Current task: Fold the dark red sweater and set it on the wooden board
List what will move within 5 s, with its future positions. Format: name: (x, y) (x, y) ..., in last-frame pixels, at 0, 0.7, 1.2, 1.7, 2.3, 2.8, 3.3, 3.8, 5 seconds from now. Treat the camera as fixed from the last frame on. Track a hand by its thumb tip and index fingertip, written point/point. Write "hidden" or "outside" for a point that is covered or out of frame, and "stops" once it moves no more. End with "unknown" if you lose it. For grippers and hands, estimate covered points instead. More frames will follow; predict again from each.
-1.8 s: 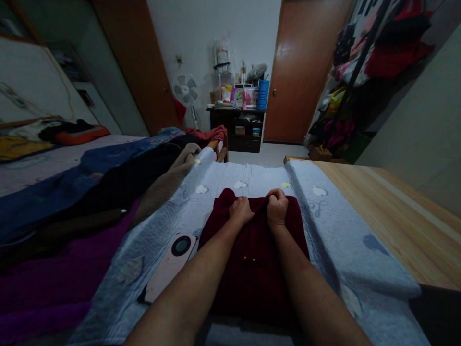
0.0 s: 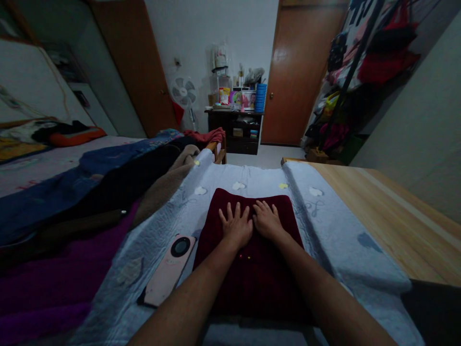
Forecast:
right hand: (254, 214)/(252, 205) (271, 207)/(275, 200) (256, 214)/(256, 203) (249, 217)/(252, 206) (248, 217)/(251, 206) (249, 218)/(252, 206) (258, 211)/(262, 200) (262, 240)/(259, 225) (257, 234)/(257, 220)

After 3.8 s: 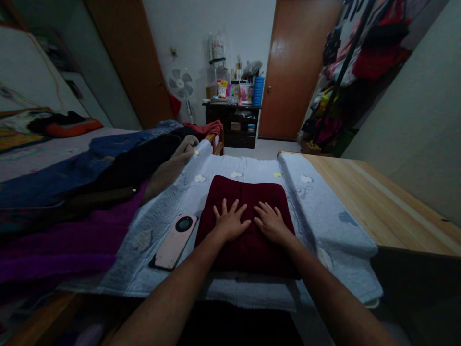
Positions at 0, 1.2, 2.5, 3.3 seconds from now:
left hand: (250, 222)/(246, 205) (249, 222)/(245, 206) (248, 224)/(240, 204) (242, 214)/(240, 201)
right hand: (255, 216)/(254, 206) (252, 212)/(252, 202) (239, 196)/(239, 187) (248, 207)/(243, 197)

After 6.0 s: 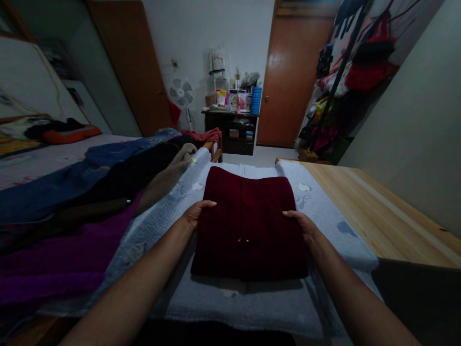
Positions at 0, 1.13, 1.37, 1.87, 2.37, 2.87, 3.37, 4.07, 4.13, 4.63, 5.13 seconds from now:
dark red sweater: (249, 225) (248, 200) (244, 225) (242, 238) stops
right hand: (284, 215)/(277, 213) (283, 191)/(278, 187) (285, 212)/(277, 210) (298, 248)/(280, 248) (286, 264)/(283, 240) (269, 283)/(259, 255) (268, 262)/(261, 260) (271, 214)/(269, 211) (272, 215)/(269, 212) (271, 211)/(271, 213) (275, 218)/(278, 217)

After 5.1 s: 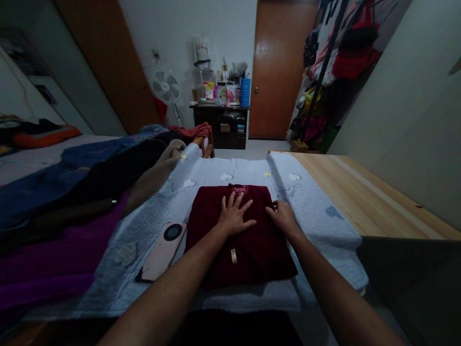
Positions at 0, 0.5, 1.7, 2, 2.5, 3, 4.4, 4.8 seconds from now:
left hand: (256, 223)/(253, 202) (257, 224)/(253, 201) (247, 218)/(247, 199) (243, 215)/(241, 196) (245, 216)/(241, 196) (239, 211)/(236, 195) (211, 208)/(202, 195) (201, 209)/(192, 202)
right hand: (267, 208)/(269, 206) (268, 218)/(268, 215) (251, 188)/(249, 183) (247, 195)/(250, 188) (252, 196)/(254, 191) (243, 195)/(246, 188) stops

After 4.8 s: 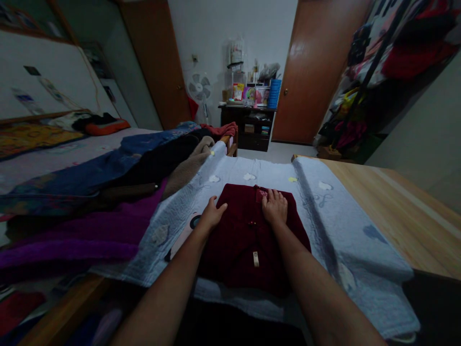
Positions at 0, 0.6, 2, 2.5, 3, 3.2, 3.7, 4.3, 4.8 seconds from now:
left hand: (225, 205)/(217, 197) (230, 212)/(231, 196) (261, 215)/(261, 199) (267, 217)/(261, 199) stops
right hand: (265, 197)/(270, 190) (265, 197)/(270, 190) (266, 214)/(272, 200) (277, 243)/(281, 226) (291, 255)/(292, 246) (280, 222)/(279, 217) (268, 206)/(275, 194) (275, 213)/(284, 201) (283, 234)/(290, 219)

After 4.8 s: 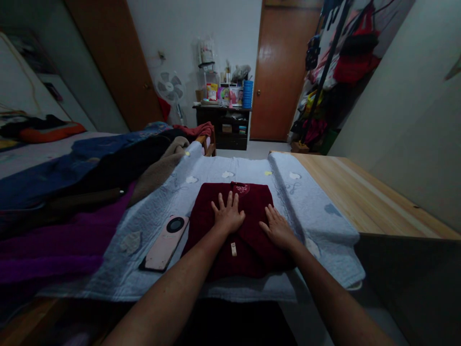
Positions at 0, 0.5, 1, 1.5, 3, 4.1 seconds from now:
left hand: (243, 212)/(237, 194) (243, 212)/(237, 195) (240, 210)/(238, 195) (231, 193)/(226, 183) (227, 229)/(235, 213) (234, 229)/(235, 215)
right hand: (260, 223)/(266, 208) (266, 227)/(269, 227) (244, 211)/(244, 198) unknown

